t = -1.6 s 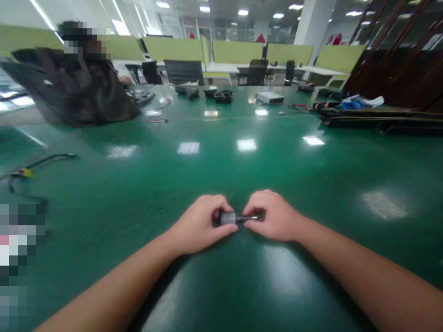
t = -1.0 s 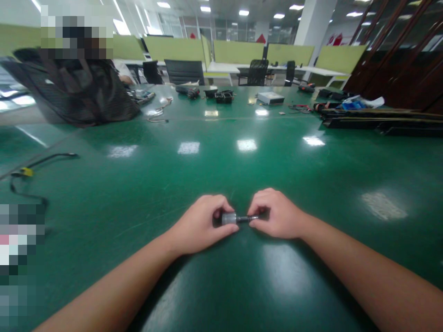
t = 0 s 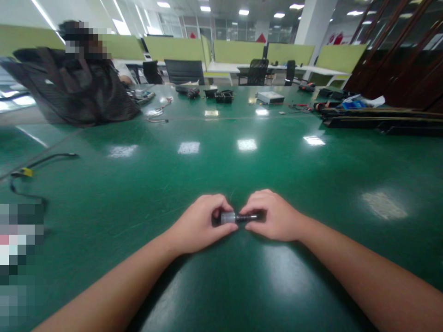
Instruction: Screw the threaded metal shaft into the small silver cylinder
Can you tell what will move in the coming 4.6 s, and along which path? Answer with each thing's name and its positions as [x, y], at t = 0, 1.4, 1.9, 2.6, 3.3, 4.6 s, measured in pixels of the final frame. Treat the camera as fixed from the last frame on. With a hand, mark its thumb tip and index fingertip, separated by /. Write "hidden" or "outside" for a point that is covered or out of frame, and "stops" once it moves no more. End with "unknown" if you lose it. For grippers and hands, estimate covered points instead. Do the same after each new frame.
right hand: [247, 226]/[242, 220] [241, 224]/[237, 220] [243, 223]/[238, 220] [247, 222]/[242, 221] [254, 221]/[254, 219] [242, 224]/[238, 220]

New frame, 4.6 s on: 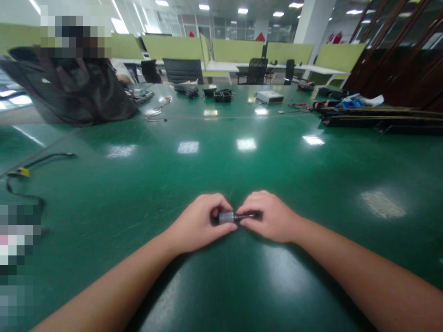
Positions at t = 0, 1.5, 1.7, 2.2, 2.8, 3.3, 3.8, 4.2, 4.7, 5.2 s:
right hand: [241, 223]/[237, 220] [246, 224]/[246, 221] [248, 223]/[248, 220] [256, 221]/[256, 219] [253, 221]/[255, 219] [244, 223]/[238, 219] [242, 225]/[238, 220] [240, 223]/[237, 219] [240, 224]/[236, 220] [242, 225]/[240, 221]

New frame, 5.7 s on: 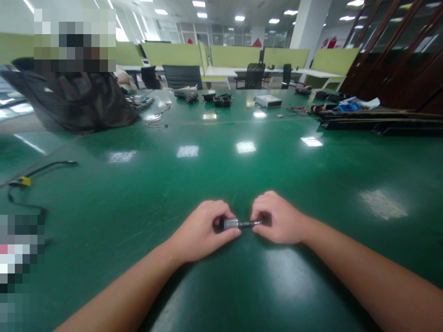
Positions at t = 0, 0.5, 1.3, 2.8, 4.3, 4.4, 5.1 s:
right hand: [256, 229]/[258, 226] [260, 227]/[262, 224] [246, 233]/[242, 226] [251, 232]/[248, 228] [252, 230]/[252, 226] [250, 234]/[243, 226] [248, 232]/[243, 226]

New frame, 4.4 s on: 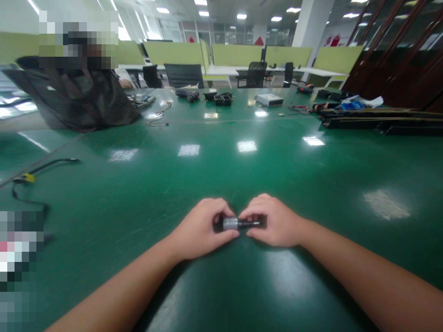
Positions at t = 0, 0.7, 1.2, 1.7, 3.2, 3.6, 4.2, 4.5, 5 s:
right hand: [249, 232]/[242, 224] [247, 230]/[242, 224] [245, 230]/[241, 225] [244, 230]/[241, 226] [248, 229]/[247, 226] [248, 229]/[249, 226] [257, 225]/[258, 223] [265, 220]/[266, 217] [248, 230]/[242, 224]

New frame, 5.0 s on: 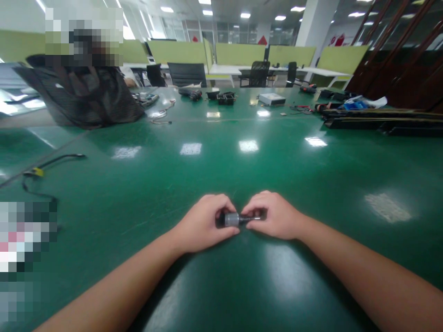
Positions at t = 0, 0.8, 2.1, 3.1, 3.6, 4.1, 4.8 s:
right hand: [248, 226]/[242, 220] [245, 225]/[241, 223] [250, 227]/[248, 224] [250, 226]/[251, 222] [244, 225]/[242, 221] [245, 227]/[242, 223] [251, 226]/[248, 225]

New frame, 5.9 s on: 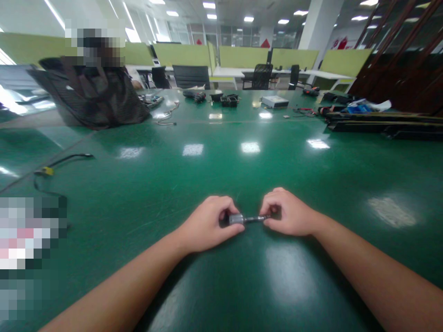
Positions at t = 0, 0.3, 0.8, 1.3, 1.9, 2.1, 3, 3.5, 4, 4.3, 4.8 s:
right hand: [266, 222]/[265, 221] [249, 229]/[246, 222] [247, 229]/[245, 225] [250, 228]/[247, 225] [255, 228]/[251, 225] [260, 226]/[257, 223] [251, 229]/[245, 221] [248, 227]/[245, 225] [248, 231]/[246, 226] [248, 229]/[246, 226] [251, 228]/[248, 226]

